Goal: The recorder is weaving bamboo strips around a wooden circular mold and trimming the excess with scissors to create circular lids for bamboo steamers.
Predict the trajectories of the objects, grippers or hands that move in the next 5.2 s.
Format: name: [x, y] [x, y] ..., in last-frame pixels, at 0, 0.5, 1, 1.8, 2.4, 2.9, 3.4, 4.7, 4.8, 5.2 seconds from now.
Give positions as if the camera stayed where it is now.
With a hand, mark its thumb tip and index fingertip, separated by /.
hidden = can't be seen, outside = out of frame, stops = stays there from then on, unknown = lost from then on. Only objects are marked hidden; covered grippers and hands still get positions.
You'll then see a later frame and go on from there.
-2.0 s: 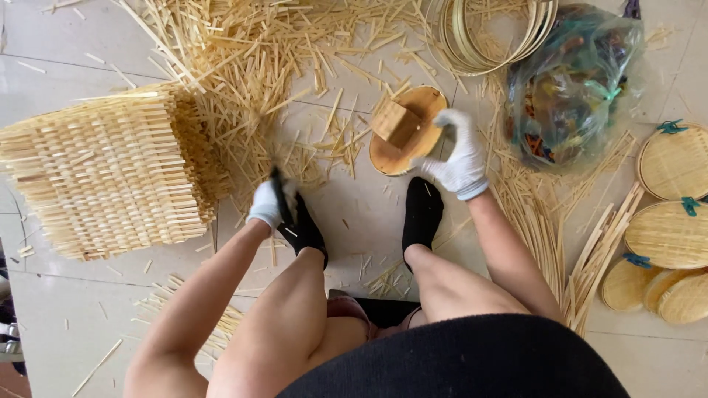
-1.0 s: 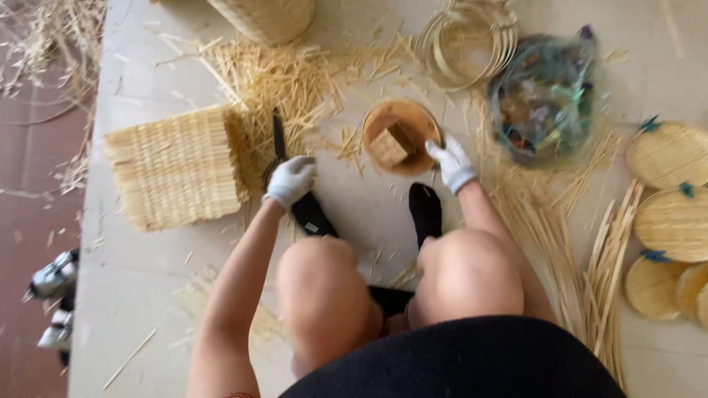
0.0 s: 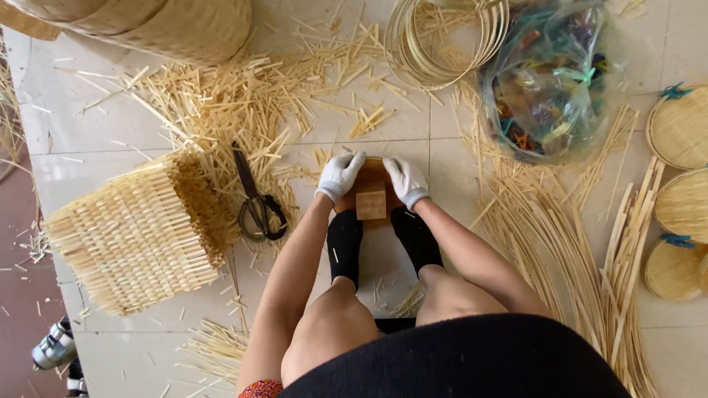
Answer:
round wooden mold with block handle: [372, 192] [372, 192] [367, 180] [337, 169] [257, 145] stops
round woven bamboo lid: hidden hidden hidden [373, 193] [369, 190] [371, 187] [366, 189] [367, 144] stops
left hand: [363, 155]/[358, 158] [377, 173]/[358, 148] [377, 201]/[387, 183] [356, 185]/[348, 170] [351, 161]/[350, 160] [328, 174]/[324, 176] [362, 151]/[356, 152] [328, 175]/[326, 169] [299, 175]/[293, 168] [309, 161]/[308, 152]
right hand: [384, 160]/[385, 163] [390, 154]/[390, 156] [382, 150]/[382, 147] [378, 153]/[379, 150] [366, 154]/[364, 152] [388, 155]/[388, 149] [382, 157]/[384, 151] [403, 175]/[418, 158] [443, 176]/[448, 166] [508, 206]/[513, 206]

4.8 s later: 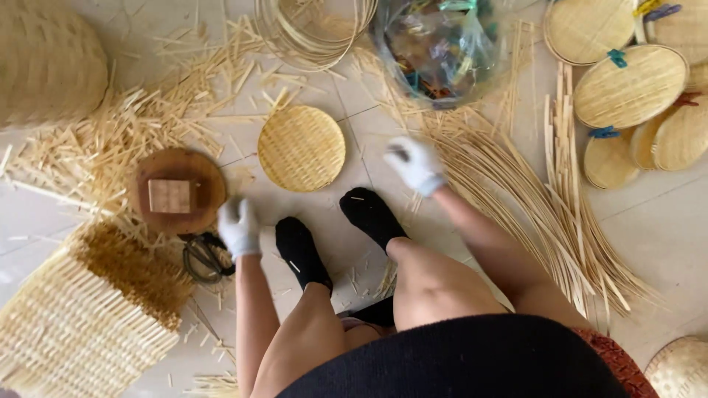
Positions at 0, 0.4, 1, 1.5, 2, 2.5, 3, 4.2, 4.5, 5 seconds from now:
round woven bamboo lid: [301, 148] [301, 148] [327, 171] [335, 182] [332, 198] stops
long thin bamboo strip: hidden hidden hidden hidden [347, 147] [359, 137] [364, 142] [368, 172] [387, 177] [390, 173]
left hand: [246, 202]/[238, 196] [244, 188]/[240, 179] [284, 178]/[280, 166] [292, 183]/[289, 175] [296, 190]/[291, 185] [296, 189]/[292, 181] [303, 182]/[299, 172] stops
right hand: [386, 157]/[389, 145] [464, 164]/[468, 162] [481, 179]/[487, 170] [406, 159]/[384, 150] [314, 168]/[308, 169] [309, 170]/[307, 171] [309, 170]/[306, 157] [347, 140]/[351, 132] [416, 85]/[422, 75] [432, 80]/[425, 61]

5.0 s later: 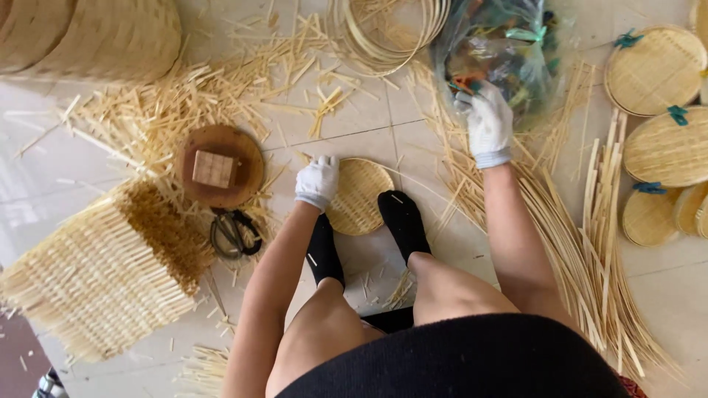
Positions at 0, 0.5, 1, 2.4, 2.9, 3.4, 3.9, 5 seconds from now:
round woven bamboo lid: [357, 196] [357, 196] [356, 196] [376, 180] [365, 193] [363, 196] [358, 195] [356, 191]
long thin bamboo strip: [418, 181] [418, 183] [416, 184] [442, 64] [377, 154] [348, 161] [347, 158] [346, 154]
teal spring clip: [462, 97] [460, 106] [433, 124] [419, 125] stops
orange spring clip: [465, 84] [464, 97] [439, 110] [336, 188] [328, 212] [342, 225] hidden [381, 223]
left hand: [331, 174]/[331, 165] [331, 173]/[332, 164] [330, 174]/[331, 164] [319, 176]/[318, 174] [334, 181]/[327, 178] [327, 198]/[324, 193] [333, 170]/[330, 164] [327, 171]/[322, 163]
right hand: [479, 97]/[475, 77] [483, 89]/[475, 95] [438, 105]/[448, 103] [352, 144]/[350, 145] [382, 156]/[386, 151] [364, 164]/[361, 154] [361, 159]/[360, 156] [365, 156]/[366, 147]

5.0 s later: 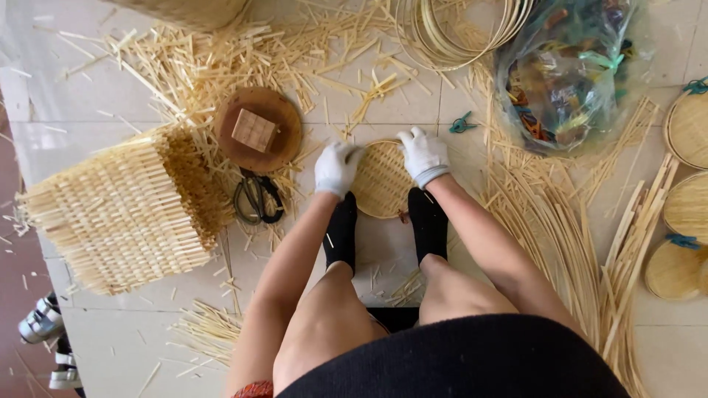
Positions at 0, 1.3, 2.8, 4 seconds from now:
left hand: [360, 154]/[356, 144] [355, 184]/[365, 143] [368, 150]/[354, 152] [357, 160]/[357, 162]
right hand: [399, 147]/[401, 138] [403, 146]/[399, 141] [387, 152]/[387, 151] [390, 153]/[395, 150]

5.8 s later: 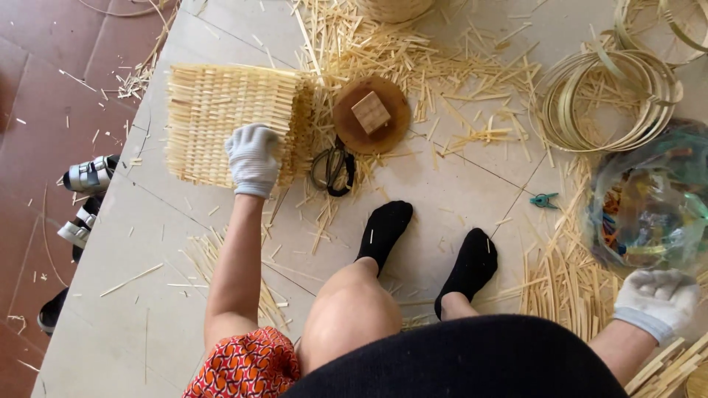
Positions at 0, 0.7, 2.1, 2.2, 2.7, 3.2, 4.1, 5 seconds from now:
round wooden mold with block handle: [371, 114] [371, 114] [437, 201] [438, 201] [436, 201] [434, 205] [427, 208] [477, 209]
square woven bamboo mat: [230, 125] [447, 205] [433, 197] [435, 198] [438, 196] [440, 197] [432, 198] [485, 194]
left hand: [277, 141]/[278, 137] [418, 176]/[429, 155] [452, 216]/[461, 174] [451, 217]/[460, 175] [450, 216]/[459, 173] [399, 189]/[395, 172] [371, 211]/[370, 215] [403, 202]/[402, 200]

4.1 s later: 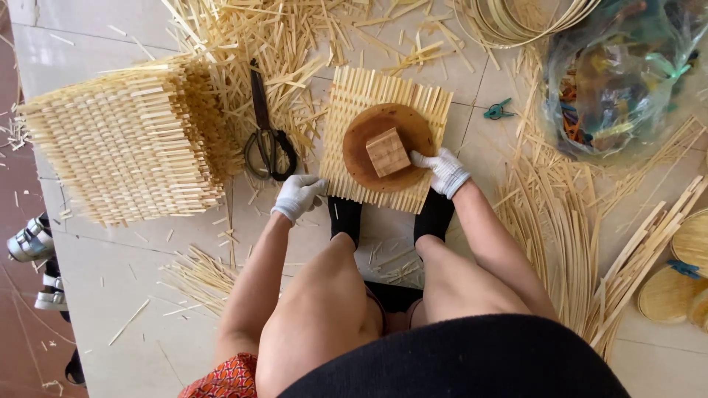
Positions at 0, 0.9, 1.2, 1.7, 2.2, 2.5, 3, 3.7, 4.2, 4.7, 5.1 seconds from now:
round wooden mold with block handle: [388, 148] [435, 133] [431, 132] [433, 139] [426, 136] [424, 136] [429, 124] hidden hidden hidden hidden
square woven bamboo mat: [386, 139] [434, 118] [432, 118] [434, 126] [426, 122] [426, 122] [442, 101] [394, 146] [400, 126] stops
small bunch of bamboo strips: hidden [358, 92] [354, 94] [267, 80] [354, 100] [353, 102] [88, 265] hidden hidden hidden hidden
left hand: [324, 184]/[326, 187] [349, 165]/[349, 161] [350, 168]/[350, 166] [277, 144]/[282, 143] [347, 169]/[345, 167] [349, 171]/[344, 167] [189, 279]/[195, 282] [357, 165]/[374, 143] [372, 175]/[390, 130] [367, 173]/[392, 132] [366, 170]/[393, 132]
right hand: [414, 153]/[410, 143] [465, 144]/[461, 119] [462, 143]/[457, 121] [464, 149]/[457, 127] [456, 147]/[450, 126] [455, 148]/[450, 124] [454, 149]/[455, 124] [431, 154]/[402, 156] [412, 185]/[407, 138] [409, 180]/[406, 133] [410, 177]/[407, 132]

